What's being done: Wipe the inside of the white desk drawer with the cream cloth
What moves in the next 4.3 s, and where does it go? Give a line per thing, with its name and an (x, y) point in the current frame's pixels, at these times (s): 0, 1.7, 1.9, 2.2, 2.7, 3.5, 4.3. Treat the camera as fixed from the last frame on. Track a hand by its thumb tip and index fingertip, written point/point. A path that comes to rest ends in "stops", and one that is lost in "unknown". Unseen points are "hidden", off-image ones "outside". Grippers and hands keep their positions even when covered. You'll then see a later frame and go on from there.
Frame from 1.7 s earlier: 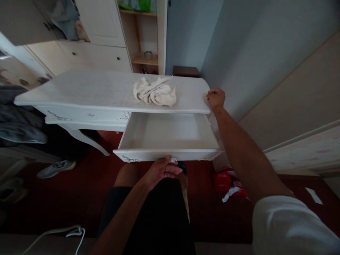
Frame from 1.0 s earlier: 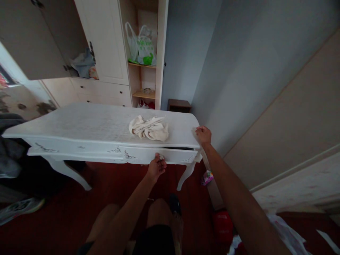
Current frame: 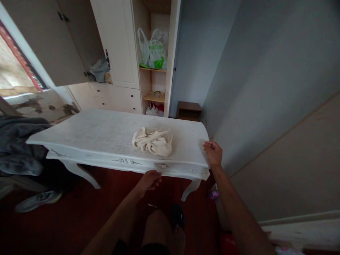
cream cloth: (153, 141) (153, 141) (156, 143) (157, 146) (187, 177) (169, 176) (138, 166)
left hand: (163, 170)/(160, 177) (140, 128)/(135, 128) (165, 141)/(155, 131) (161, 158)/(165, 145) (191, 189)/(195, 183) (165, 183)/(173, 176) (136, 169)/(131, 166)
right hand: (205, 144)/(204, 143) (199, 149)/(198, 151) (201, 151)/(198, 153) (203, 150)/(200, 152) (201, 148)/(201, 151) (206, 145)/(206, 146) (206, 146)/(206, 146)

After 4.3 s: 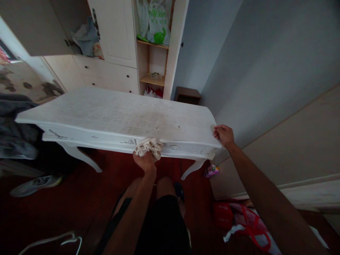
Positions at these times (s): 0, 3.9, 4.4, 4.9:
cream cloth: (149, 147) hidden (182, 99) (153, 113)

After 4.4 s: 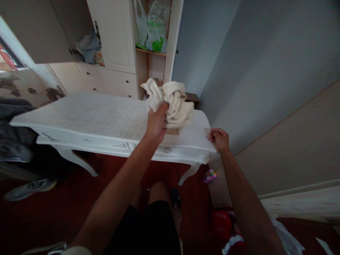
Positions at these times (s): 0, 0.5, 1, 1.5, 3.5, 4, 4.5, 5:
cream cloth: (170, 103) (146, 117) stops
left hand: (171, 104)/(170, 104) (147, 120)/(139, 114) (145, 124)/(139, 115) (144, 125)/(139, 118) (143, 128)/(141, 120) stops
right hand: (212, 131)/(212, 131) (211, 132)/(211, 132) (210, 133)/(210, 133) (213, 159)/(213, 159) unknown

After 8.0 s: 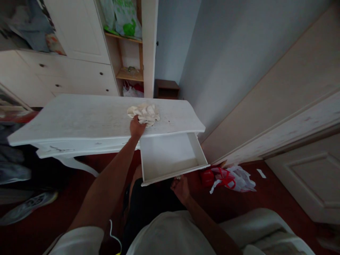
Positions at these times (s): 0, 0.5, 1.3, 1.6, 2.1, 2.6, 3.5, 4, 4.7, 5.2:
cream cloth: (144, 113) (144, 113) (144, 113) (144, 113) (144, 113) (144, 113) (141, 118) (166, 139) (178, 147) (173, 143)
left hand: (145, 123)/(140, 116) (145, 123)/(141, 117) (145, 124)/(141, 117) (145, 124)/(140, 117) (145, 124)/(140, 117) (148, 125)/(144, 118) (118, 118)/(119, 117) (117, 119)/(119, 117) stops
right hand: (181, 173)/(177, 179) (178, 180)/(176, 183) (182, 178)/(177, 180) (177, 175)/(174, 178) (179, 183)/(177, 184) (169, 139)/(166, 128) (139, 119)/(141, 111) (168, 132)/(166, 133) (173, 150)/(182, 139) (169, 137)/(178, 133)

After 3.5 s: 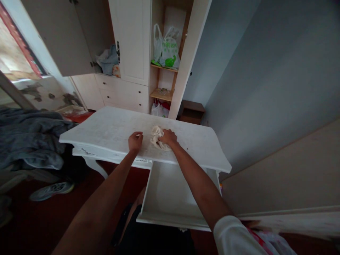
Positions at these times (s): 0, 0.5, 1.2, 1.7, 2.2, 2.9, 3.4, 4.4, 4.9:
cream cloth: (160, 138) (181, 170) (193, 182) (188, 174) (168, 172) (163, 184) (165, 206) (198, 178) (184, 186)
left hand: (140, 135)/(141, 134) (139, 136)/(141, 134) (136, 137)/(138, 134) (138, 138)/(139, 136) (138, 139)/(140, 136) (139, 137)/(141, 135) (141, 136)/(141, 136) (143, 139)/(143, 137) (143, 139)/(144, 140)
right hand: (158, 139)/(163, 131) (185, 164)/(182, 163) (187, 184)/(200, 173) (185, 166)/(196, 163) (162, 163)/(172, 159) (157, 185)/(155, 176) (167, 210)/(157, 209) (198, 175)/(194, 173) unknown

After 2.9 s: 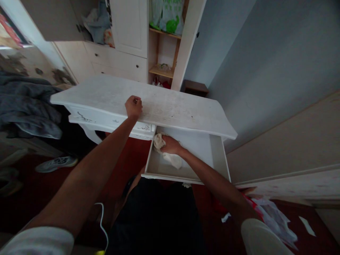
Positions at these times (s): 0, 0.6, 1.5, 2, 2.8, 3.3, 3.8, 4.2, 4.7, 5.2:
cream cloth: (166, 149) (168, 168) (201, 145) (188, 151) (159, 164) (163, 149) (151, 164) (169, 173) (212, 179) (203, 141)
left hand: (139, 102)/(140, 100) (141, 101)/(141, 101) (143, 104)/(143, 102) (144, 104)/(145, 104) (142, 103)/(144, 104) (142, 103)/(144, 104) (143, 103)/(144, 104) (143, 103)/(145, 103) (146, 102)/(146, 99) (147, 103)/(148, 101)
right hand: (160, 150)/(157, 143) (171, 170)/(160, 170) (202, 142)/(197, 142) unknown

